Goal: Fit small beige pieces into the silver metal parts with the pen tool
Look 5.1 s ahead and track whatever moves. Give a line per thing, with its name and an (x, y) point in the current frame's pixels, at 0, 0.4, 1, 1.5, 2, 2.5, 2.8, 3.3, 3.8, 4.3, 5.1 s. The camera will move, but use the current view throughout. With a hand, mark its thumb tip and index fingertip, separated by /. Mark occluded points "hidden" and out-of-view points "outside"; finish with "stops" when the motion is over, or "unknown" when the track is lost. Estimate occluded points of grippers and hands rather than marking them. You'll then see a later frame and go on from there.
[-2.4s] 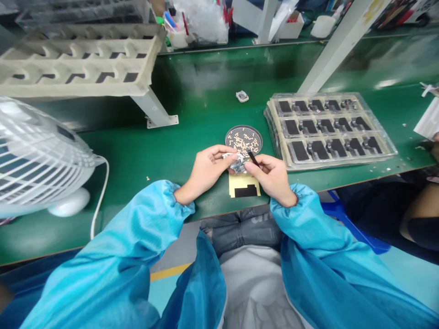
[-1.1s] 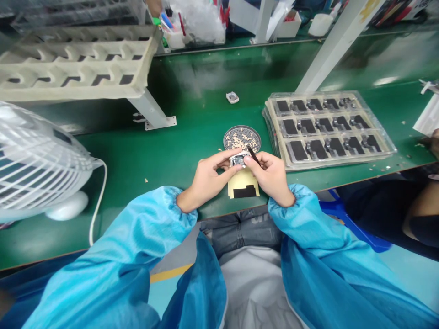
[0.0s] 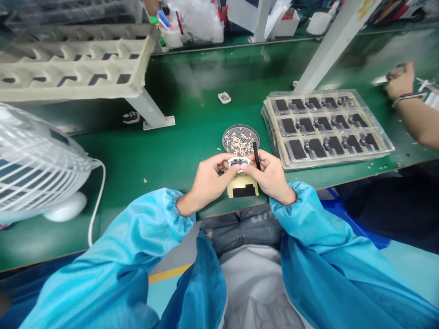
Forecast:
black pen tool: (257, 155) (253, 156) (245, 146) (268, 156) (270, 170) (270, 170) (274, 168) (263, 172) (262, 170) (260, 170) (264, 174)
silver metal part: (239, 163) (232, 162) (224, 151) (203, 127) (183, 105) stops
silver metal part: (224, 98) (224, 98) (224, 98) (224, 98) (213, 99) (240, 177) (235, 178) stops
left hand: (240, 166)/(240, 160) (233, 165)/(238, 158) (222, 152)/(226, 147) (208, 104)/(203, 83) (221, 106)/(215, 97) (244, 170)/(243, 169) (239, 173)/(246, 170) (235, 175)/(245, 169) stops
right hand: (238, 167)/(244, 162) (240, 161)/(241, 158) (236, 149)/(236, 149) (258, 160)/(252, 161) (257, 176)/(257, 173) (256, 177)/(255, 174) (261, 175)/(262, 171) (257, 174)/(255, 174) (254, 173)/(252, 171) (253, 174)/(250, 173) (254, 177)/(253, 176)

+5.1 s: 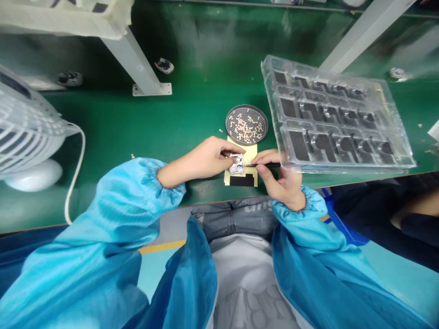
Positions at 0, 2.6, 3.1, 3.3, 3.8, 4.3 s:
black pen tool: (270, 164) (255, 163) (274, 155) (280, 152) (282, 155) (354, 127)
silver metal part: (237, 164) (224, 162) (224, 162) (224, 162) (221, 161) (220, 164)
right hand: (259, 167)/(258, 165) (242, 177)/(240, 174) (260, 162)/(258, 159) (268, 157)/(265, 153) (277, 153)/(267, 161) (346, 129)/(335, 134)

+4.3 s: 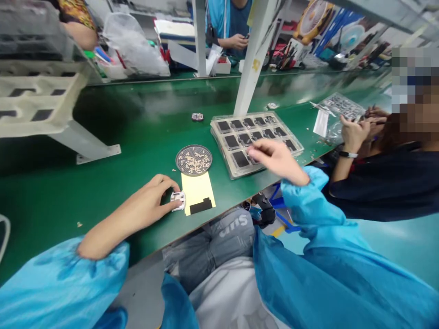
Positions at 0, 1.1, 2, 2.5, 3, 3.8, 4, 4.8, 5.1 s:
black pen tool: (254, 146) (272, 104) (188, 159) (197, 158) (195, 158) (197, 156) (197, 157) stops
silver metal part: (178, 200) (182, 176) (170, 185) (170, 185) (171, 169) (175, 166) stops
small dark metallic insert: hidden (265, 105) (179, 168) (181, 169) hidden hidden hidden hidden hidden
left hand: (182, 200)/(179, 193) (191, 170)/(189, 169) (181, 170)/(180, 179) (181, 169)/(179, 178) (166, 163)/(176, 160) (183, 177)/(180, 158) stops
right hand: (249, 149)/(249, 152) (260, 116)/(266, 113) (181, 166)/(180, 162) (182, 165)/(184, 164) (179, 168)/(193, 174) (182, 164)/(195, 172) (181, 165)/(194, 172) (183, 170)/(184, 158) (183, 168)/(186, 160)

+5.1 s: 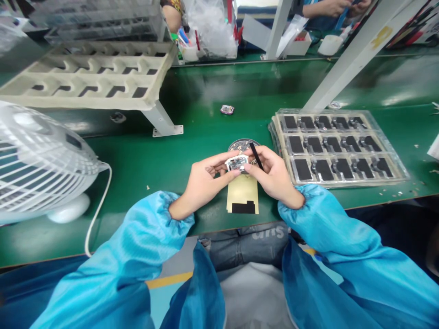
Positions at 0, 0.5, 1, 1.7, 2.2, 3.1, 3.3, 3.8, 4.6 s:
black pen tool: (256, 156) (260, 166) (255, 169) (253, 169) (259, 164) (263, 158) (263, 158) (261, 160) (256, 161)
right hand: (242, 166)/(244, 156) (240, 172)/(240, 160) (241, 173)/(234, 166) (244, 171)/(235, 165) (243, 166)/(245, 163) (244, 163)/(247, 166) (244, 163)/(246, 166) (244, 165)/(249, 157) (238, 172)/(241, 165)

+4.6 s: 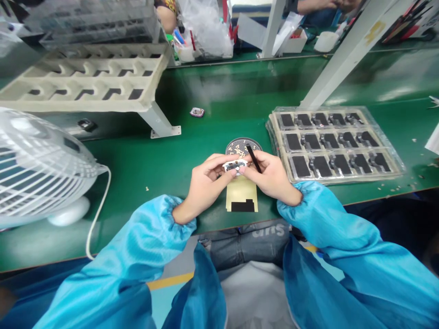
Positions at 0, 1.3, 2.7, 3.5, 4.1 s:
black pen tool: (254, 159) (247, 159) (248, 157) (255, 167) (268, 182)
silver metal part: (235, 165) (225, 167) (217, 152) (186, 122) (186, 122)
silver metal part with pink rim: (197, 111) (197, 111) (197, 111) (217, 150) (237, 189)
left hand: (240, 173)/(239, 158) (233, 168)/(234, 160) (218, 150)/(217, 142) unknown
right hand: (236, 171)/(239, 164) (235, 167)/(237, 158) (242, 160)/(246, 160) (247, 171)/(251, 172) (253, 192)/(255, 186)

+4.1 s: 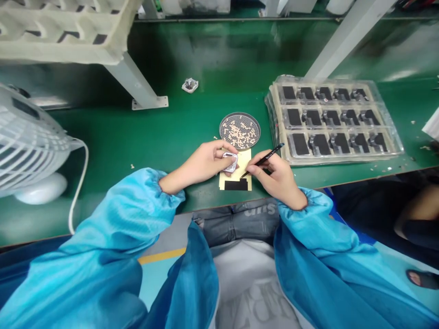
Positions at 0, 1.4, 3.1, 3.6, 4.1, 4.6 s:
black pen tool: (263, 160) (272, 157) (381, 83) (289, 121) (259, 133) (248, 142)
silver metal part with pink rim: (229, 162) (225, 159) (239, 155) (230, 170) (213, 150) (219, 134)
small dark metallic insert: hidden hidden (358, 92) (264, 139) (235, 140) (225, 147)
left hand: (240, 162)/(238, 156) (234, 161)/(236, 155) (241, 152)/(230, 148) (240, 154)/(236, 157) (220, 133)/(226, 146) (215, 135)/(228, 132)
right hand: (247, 170)/(250, 165) (248, 161)/(252, 156) (362, 94)/(374, 95) (263, 129)/(259, 126) (240, 141)/(244, 150) (232, 151)/(235, 157)

